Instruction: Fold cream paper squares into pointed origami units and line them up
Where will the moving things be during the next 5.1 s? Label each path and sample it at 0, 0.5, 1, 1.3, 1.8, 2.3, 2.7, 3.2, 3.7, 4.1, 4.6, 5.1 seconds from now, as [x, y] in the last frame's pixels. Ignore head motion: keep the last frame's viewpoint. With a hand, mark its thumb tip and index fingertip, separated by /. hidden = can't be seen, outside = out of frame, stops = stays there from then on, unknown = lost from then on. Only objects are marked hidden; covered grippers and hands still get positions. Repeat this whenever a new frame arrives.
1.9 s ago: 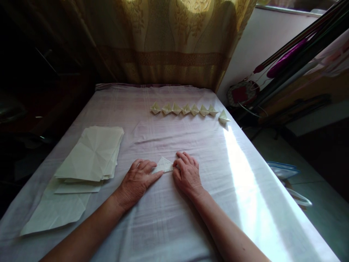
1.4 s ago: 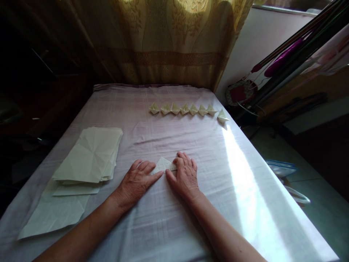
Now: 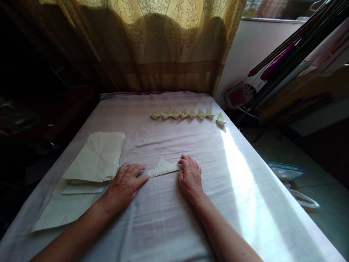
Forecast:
left hand: [140, 178]/[149, 178] [165, 171]/[162, 159] [162, 170]/[165, 155] [163, 176]/[167, 163] [162, 163]/[165, 168] [167, 182]/[169, 173] [168, 182]/[170, 173] [168, 184]/[172, 174] [169, 182]/[172, 173] [169, 182]/[171, 173] [145, 164]/[152, 158] [149, 163]/[149, 165]
right hand: [184, 171]/[178, 164] [178, 170]/[176, 163] [177, 172]/[175, 167] [174, 174]/[171, 171] [176, 169]/[173, 168] [174, 172]/[173, 172] [177, 169]/[176, 170] [177, 168]/[176, 170] [177, 168]/[177, 168] [180, 168]/[177, 168] [170, 177]/[169, 173] [168, 174]/[165, 169]

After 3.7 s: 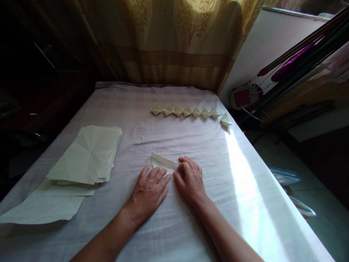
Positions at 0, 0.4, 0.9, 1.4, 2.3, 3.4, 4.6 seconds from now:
cream folded origami paper: [164, 164] [165, 165] [162, 167] [159, 173] [159, 174] [161, 174] [161, 174]
left hand: [169, 186]/[173, 176] [168, 185]/[172, 176] [143, 164]/[150, 157] [148, 164]/[147, 166] [144, 186]/[152, 181] [148, 180]/[147, 181] [147, 178]/[151, 171]
right hand: [178, 171]/[178, 170] [182, 171]/[178, 171] [170, 180]/[169, 176] [168, 177]/[165, 171] [161, 183]/[158, 178] [158, 190]/[152, 182] [173, 176]/[171, 165]

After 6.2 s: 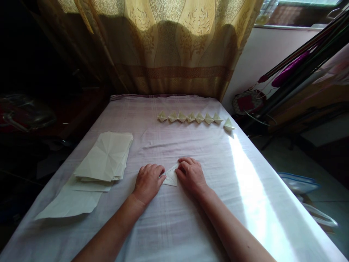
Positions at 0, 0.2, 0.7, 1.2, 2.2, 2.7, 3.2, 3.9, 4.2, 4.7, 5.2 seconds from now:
cream folded origami paper: [171, 176] [171, 176] [172, 176] [177, 165] [172, 168] [172, 168] [171, 167] [172, 168] [170, 172] [172, 169] [172, 169]
left hand: [164, 176]/[163, 175] [164, 177]/[163, 175] [166, 176]/[165, 174] [169, 164]/[172, 165] [163, 191]/[171, 185] [163, 192]/[171, 188] [164, 192]/[173, 187] [172, 191]/[173, 185] [160, 177]/[161, 180] [167, 181]/[167, 171] [169, 178]/[167, 176]
right hand: [178, 168]/[178, 169] [179, 170]/[175, 163] [180, 170]/[178, 170] [185, 167]/[183, 167] [173, 182]/[171, 182] [172, 180]/[172, 183] [175, 179]/[172, 178] [179, 173]/[176, 167] [179, 177]/[176, 173] [187, 168]/[182, 165] [185, 167]/[179, 162]

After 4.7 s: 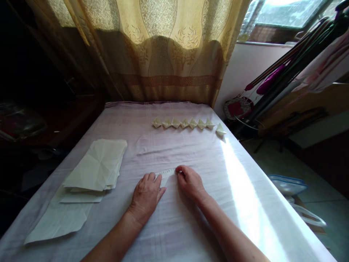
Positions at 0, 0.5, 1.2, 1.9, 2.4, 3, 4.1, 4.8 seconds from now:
cream folded origami paper: [166, 176] [167, 176] [168, 174] [164, 176] [165, 175] [160, 178] [152, 158] [153, 160]
left hand: [162, 189]/[161, 178] [163, 186]/[161, 183] [161, 186]/[165, 173] [162, 187]/[169, 176] [163, 186]/[166, 178] [148, 177]/[148, 175] [150, 155]/[147, 152] [157, 162]/[154, 154]
right hand: [181, 174]/[176, 171] [179, 174]/[173, 168] [174, 173]/[167, 169] [171, 169]/[170, 171] [172, 170]/[170, 171] [172, 174]/[173, 174] [160, 170]/[160, 170] [161, 165]/[159, 164]

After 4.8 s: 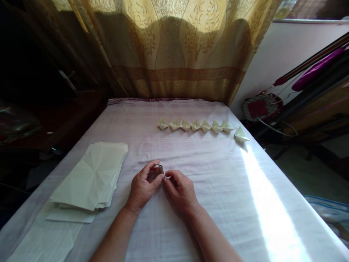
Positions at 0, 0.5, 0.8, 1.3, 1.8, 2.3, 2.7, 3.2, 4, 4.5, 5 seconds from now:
cream folded origami paper: [157, 172] [163, 174] [167, 177] [170, 177] [167, 178] [166, 178] [166, 178] [167, 178] stops
left hand: [161, 175]/[159, 163] [158, 175]/[160, 161] [159, 177]/[165, 163] [160, 182]/[171, 171] [158, 186]/[169, 174] [158, 179]/[160, 175] [161, 179]/[163, 169] [166, 182]/[164, 167] [175, 189]/[177, 174] [168, 183]/[167, 169] [167, 191]/[171, 172]
right hand: [166, 178]/[164, 177] [170, 176]/[167, 172] [175, 174]/[169, 170] [180, 173]/[174, 171] [172, 178]/[171, 179] [173, 180]/[170, 179] [172, 181]/[170, 179] [172, 189]/[172, 176] [176, 178]/[174, 172] [177, 179]/[174, 173] [177, 187]/[172, 172]

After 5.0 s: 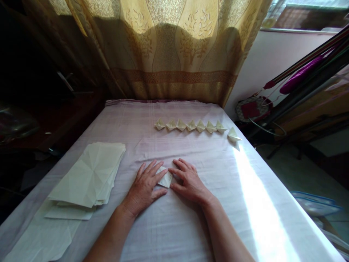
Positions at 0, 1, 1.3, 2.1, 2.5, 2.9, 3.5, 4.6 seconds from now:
cream folded origami paper: [165, 178] [167, 178] [170, 179] [171, 179] [167, 178] [164, 186] stops
left hand: [163, 189]/[167, 171] [161, 176]/[162, 165] [168, 182]/[170, 171] [166, 181]/[168, 169] [153, 186]/[156, 173] [155, 199]/[161, 185] [159, 202]/[165, 189] [158, 199]/[162, 185]
right hand: [173, 185]/[168, 171] [173, 171]/[171, 167] [173, 170]/[171, 168] [176, 185]/[174, 174] [176, 186]/[174, 174] [174, 189]/[170, 180] [170, 195]/[166, 184] [172, 194]/[167, 187]

